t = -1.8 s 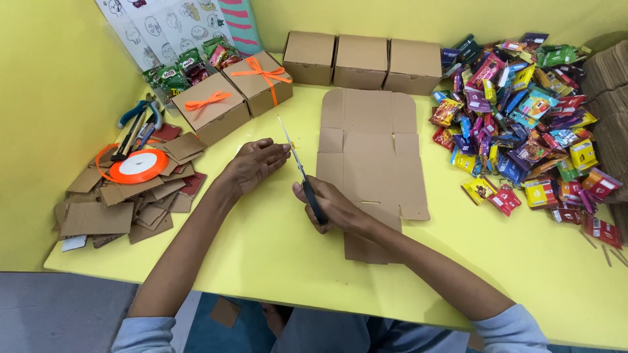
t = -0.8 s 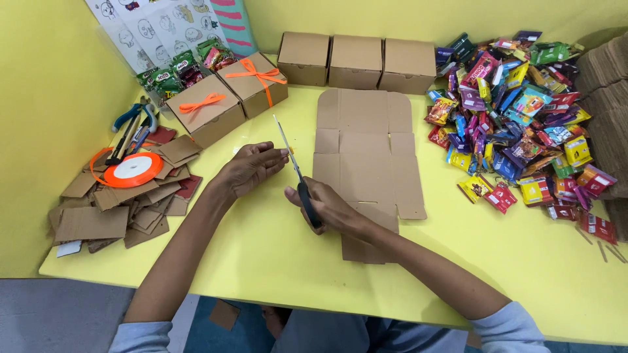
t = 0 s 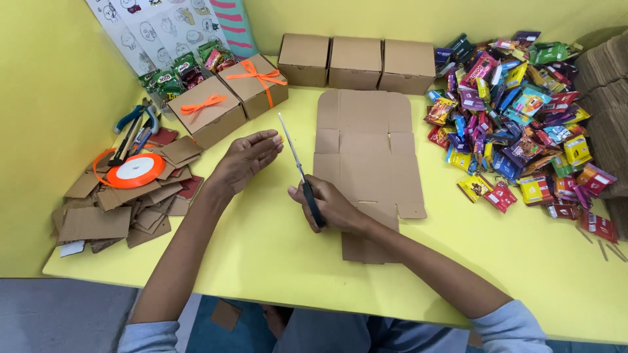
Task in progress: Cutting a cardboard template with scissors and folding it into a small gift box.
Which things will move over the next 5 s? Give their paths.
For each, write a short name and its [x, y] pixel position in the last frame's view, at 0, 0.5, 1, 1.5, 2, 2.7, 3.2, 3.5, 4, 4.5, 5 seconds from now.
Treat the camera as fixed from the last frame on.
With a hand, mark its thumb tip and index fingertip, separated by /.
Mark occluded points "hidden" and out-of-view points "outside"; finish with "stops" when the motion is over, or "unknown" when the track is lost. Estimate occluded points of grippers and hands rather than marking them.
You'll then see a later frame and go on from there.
left hand: [278, 140]/[275, 135] [273, 136]/[272, 129] [274, 138]/[268, 125] [279, 143]/[266, 130] [279, 144]/[262, 133] [284, 144]/[279, 142] [283, 145]/[280, 144] stops

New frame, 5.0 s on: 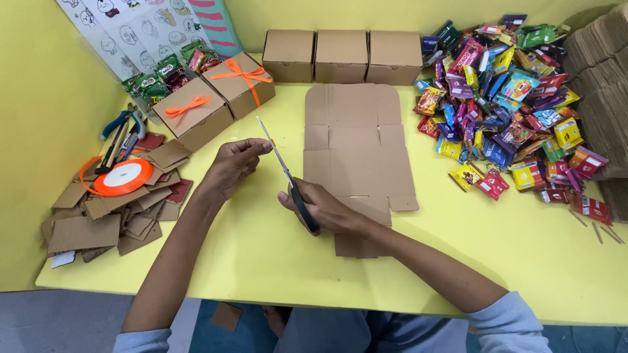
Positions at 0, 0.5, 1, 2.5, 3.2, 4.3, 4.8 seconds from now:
small yellow plastic piece: [271, 143] [273, 147] [273, 145] [276, 150] [278, 148] [283, 148] [283, 149]
left hand: [271, 147]/[268, 146] [276, 147]/[273, 149] [272, 149]/[271, 149] [275, 152]/[274, 151] [277, 150]/[276, 149] [282, 149]/[282, 150] [280, 151]/[280, 152]

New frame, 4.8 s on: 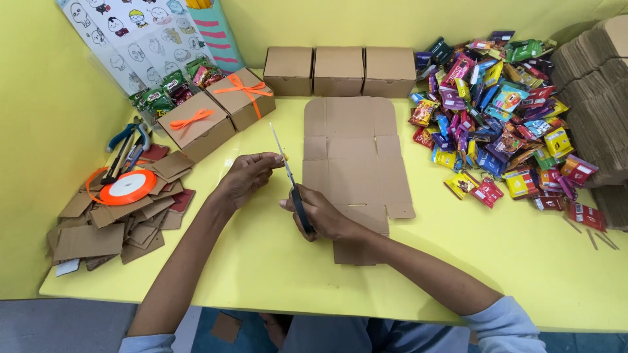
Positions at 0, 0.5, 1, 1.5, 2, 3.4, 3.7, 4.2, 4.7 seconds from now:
small yellow plastic piece: [284, 158] [278, 151] [278, 147] stops
left hand: [281, 160]/[281, 161] [278, 153]/[279, 152] [275, 149]/[275, 142] [271, 144]/[269, 141] [271, 142]/[270, 142] [278, 148]/[275, 147] [276, 150]/[274, 149] stops
right hand: [282, 203]/[289, 210] [280, 199]/[288, 207] [289, 191]/[290, 201] [281, 200]/[287, 209] [276, 204]/[286, 208] [279, 203]/[287, 212] [280, 199]/[285, 213] [286, 195]/[287, 208] [287, 196]/[287, 209]

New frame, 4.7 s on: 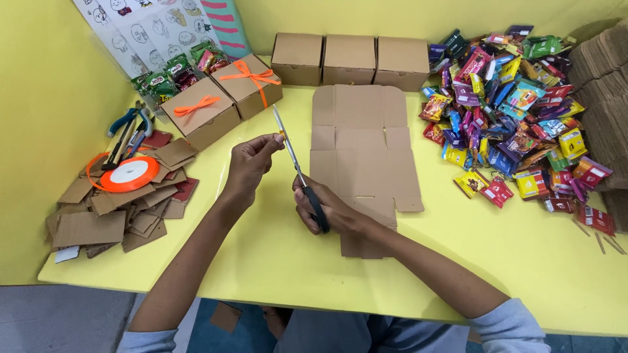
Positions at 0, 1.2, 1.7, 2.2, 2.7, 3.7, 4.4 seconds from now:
black-handled scissors: [300, 176] [301, 175] [300, 176] [299, 176] [299, 175] [337, 171] [321, 159]
small yellow plastic piece: [283, 136] [286, 142] [286, 142] [289, 145] [288, 147] [302, 131] [302, 103]
left hand: [281, 140]/[283, 144] [286, 146]/[291, 145] [285, 146]/[290, 146] [287, 150]/[292, 153] [287, 151]/[292, 154] [304, 136]/[303, 131] [295, 108]/[297, 102]
right hand: [295, 188]/[294, 202] [290, 186]/[293, 198] [287, 192]/[295, 200] [287, 187]/[293, 200] [287, 186]/[293, 199] [321, 174]/[321, 183] [307, 175]/[320, 166]

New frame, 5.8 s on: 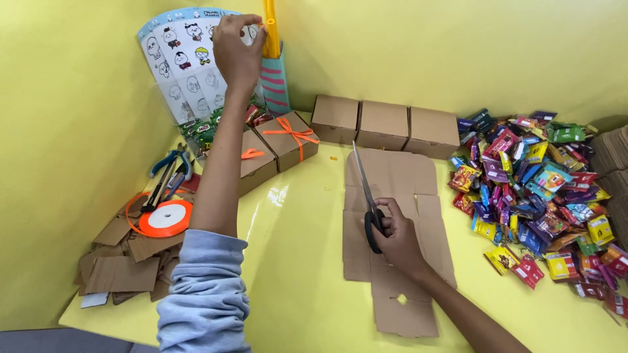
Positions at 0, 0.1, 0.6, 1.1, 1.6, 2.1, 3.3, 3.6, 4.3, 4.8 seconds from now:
black-handled scissors: [370, 203] [369, 202] [368, 203] [366, 205] [382, 202] [375, 208] [374, 208] [374, 207] [363, 220] [348, 242]
long yellow plastic stick: [271, 24] [271, 25] [270, 28] [268, 112] [265, 216] [266, 235] [262, 236] [263, 237] [261, 243] [263, 245]
right hand: [366, 220]/[371, 208] [366, 220]/[371, 208] [363, 220]/[369, 208] [367, 228]/[368, 208] [376, 214]/[372, 212] [369, 220]/[367, 216] [367, 220]/[366, 217] [366, 219]/[366, 217] [354, 237]/[355, 237] [346, 253]/[343, 266]

